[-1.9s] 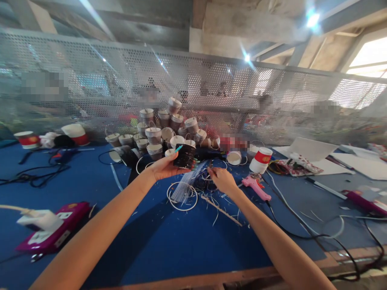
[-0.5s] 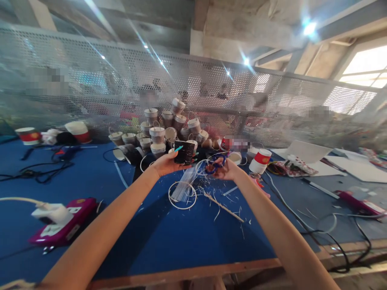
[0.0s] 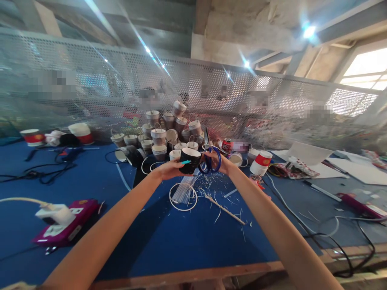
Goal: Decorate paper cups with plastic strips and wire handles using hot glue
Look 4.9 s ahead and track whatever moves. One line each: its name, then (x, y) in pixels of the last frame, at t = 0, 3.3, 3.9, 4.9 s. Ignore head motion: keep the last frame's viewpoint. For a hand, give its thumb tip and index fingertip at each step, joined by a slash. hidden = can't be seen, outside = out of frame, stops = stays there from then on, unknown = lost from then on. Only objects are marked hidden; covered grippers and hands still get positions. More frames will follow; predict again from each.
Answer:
black paper cup: (189, 160) (200, 172) (200, 172) (196, 164)
blue-handled scissors: (209, 156) hidden (223, 166) hidden
left hand: (182, 165)/(192, 157) (154, 167)/(144, 157) (155, 167)/(150, 159) (196, 174)/(192, 161)

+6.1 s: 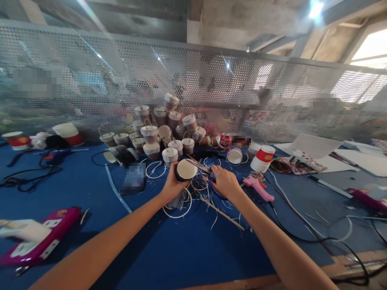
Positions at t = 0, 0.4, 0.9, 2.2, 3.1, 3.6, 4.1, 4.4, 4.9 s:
left hand: (190, 180)/(183, 165) (189, 181)/(181, 164) (192, 186)/(184, 170) (195, 188)/(184, 165) (192, 184)/(186, 164) (192, 188)/(190, 167) (194, 189)/(191, 167) (194, 190)/(191, 168) (188, 180)/(187, 165)

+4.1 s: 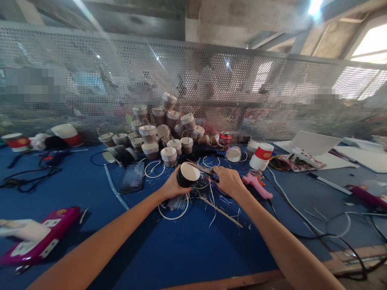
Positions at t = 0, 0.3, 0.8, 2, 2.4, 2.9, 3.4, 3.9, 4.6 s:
black paper cup: (188, 175) (187, 175) (186, 167) (184, 169) (184, 170) (185, 168) (187, 172) stops
left hand: (193, 187)/(190, 165) (192, 188)/(190, 167) (187, 178)/(186, 164) (187, 181)/(182, 161) (186, 182)/(182, 161) (186, 182)/(183, 160) (180, 182)/(185, 162) (178, 182)/(186, 161) (192, 185)/(187, 164)

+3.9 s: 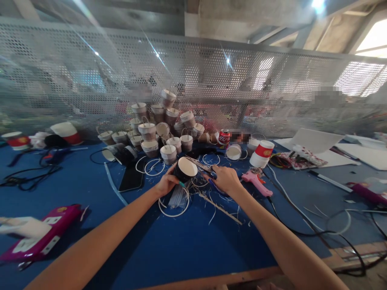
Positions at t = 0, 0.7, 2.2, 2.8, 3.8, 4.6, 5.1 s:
left hand: (177, 180)/(185, 159) (191, 183)/(186, 162) (192, 187)/(186, 162) (191, 184)/(187, 163) (190, 186)/(186, 162) (189, 186)/(189, 162) (186, 187)/(189, 163)

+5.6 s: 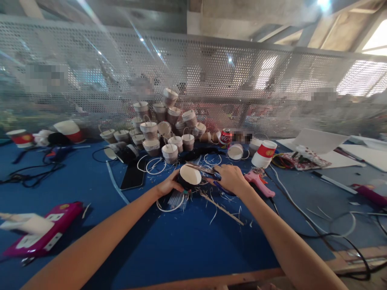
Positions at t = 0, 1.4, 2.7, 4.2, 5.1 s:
black paper cup: (189, 177) (187, 171) (187, 170) (181, 163) (180, 165)
left hand: (185, 189)/(194, 167) (191, 185)/(188, 161) (184, 183)/(186, 158) (184, 170)/(184, 158) (187, 170)/(180, 157)
right hand: (206, 178)/(216, 172) (206, 174)/(218, 174) (206, 174)/(217, 172) (211, 167)/(218, 172) (200, 175)/(210, 176)

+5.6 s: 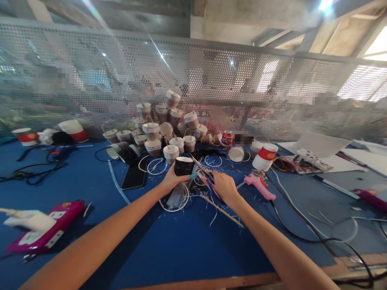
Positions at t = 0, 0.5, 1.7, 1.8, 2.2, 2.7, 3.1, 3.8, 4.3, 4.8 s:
blue-handled scissors: (208, 175) (209, 173) (206, 174) (207, 175) (209, 173) (213, 172) (215, 172) (205, 175) (206, 173) (207, 172)
left hand: (191, 176)/(187, 163) (188, 173)/(188, 161) (191, 174)/(179, 160) (190, 174)/(178, 160) (190, 173)/(178, 159) (191, 171)/(181, 161) (184, 165)/(184, 161) (191, 173)/(179, 157) (190, 175)/(181, 159) (191, 176)/(182, 160)
right hand: (202, 176)/(212, 178) (203, 174)/(214, 177) (202, 176)/(212, 176) (202, 176)/(212, 177) (204, 173)/(215, 173) (209, 171)/(215, 176) (211, 170)/(218, 176) (201, 177)/(211, 178) stops

